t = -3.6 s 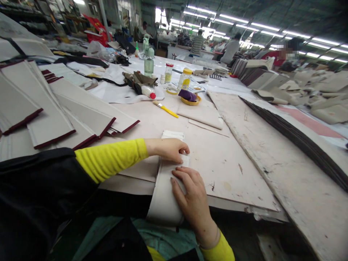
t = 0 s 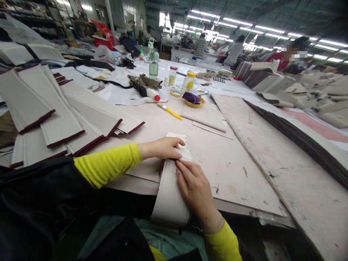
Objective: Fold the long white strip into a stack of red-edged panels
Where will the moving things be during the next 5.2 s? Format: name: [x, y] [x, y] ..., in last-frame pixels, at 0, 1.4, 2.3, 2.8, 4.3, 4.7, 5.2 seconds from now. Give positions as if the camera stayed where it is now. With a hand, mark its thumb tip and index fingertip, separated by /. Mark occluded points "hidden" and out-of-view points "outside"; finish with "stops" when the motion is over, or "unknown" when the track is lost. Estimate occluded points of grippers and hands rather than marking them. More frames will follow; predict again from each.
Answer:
left hand: [178, 156]/[184, 146] [185, 163]/[187, 161] [171, 162]/[170, 160] [160, 161]/[163, 161] [172, 156]/[181, 151] [179, 156]/[186, 152] [182, 159]/[184, 159]
right hand: [180, 173]/[174, 162] [186, 168]/[191, 149] [170, 165]/[169, 158] [172, 167]/[170, 158] [178, 171]/[173, 163] [180, 171]/[174, 163] [182, 170]/[176, 164]

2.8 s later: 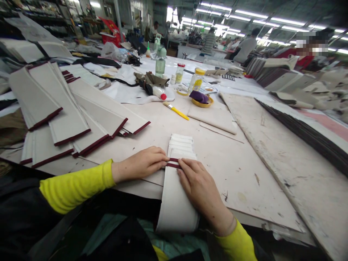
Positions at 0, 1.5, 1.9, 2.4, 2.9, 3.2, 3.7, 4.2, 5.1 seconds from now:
left hand: [166, 163]/[169, 163] [178, 158]/[188, 153] [186, 158]/[193, 154] [189, 162]/[191, 162] [190, 163]/[190, 161] [178, 165]/[181, 155] [178, 165]/[175, 159] [167, 165]/[170, 161] [173, 191]/[175, 174]
right hand: [179, 171]/[177, 160] [185, 175]/[180, 166] [187, 175]/[181, 166] [189, 174]/[183, 167] [189, 168]/[194, 151] [188, 167]/[186, 155] [180, 163]/[175, 158] [181, 164]/[178, 162] [207, 152]/[186, 161]

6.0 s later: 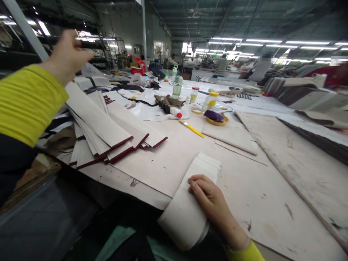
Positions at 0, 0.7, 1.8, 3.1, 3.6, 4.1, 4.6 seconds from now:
long white fabric strip: [188, 207] [199, 220] [196, 220] [196, 220] [199, 219] stops
right hand: [192, 184]/[190, 194] [201, 201]/[199, 203] [202, 201]/[198, 203] [204, 201]/[199, 203] [214, 195]/[223, 179] [211, 193]/[212, 180] [208, 189]/[203, 179]

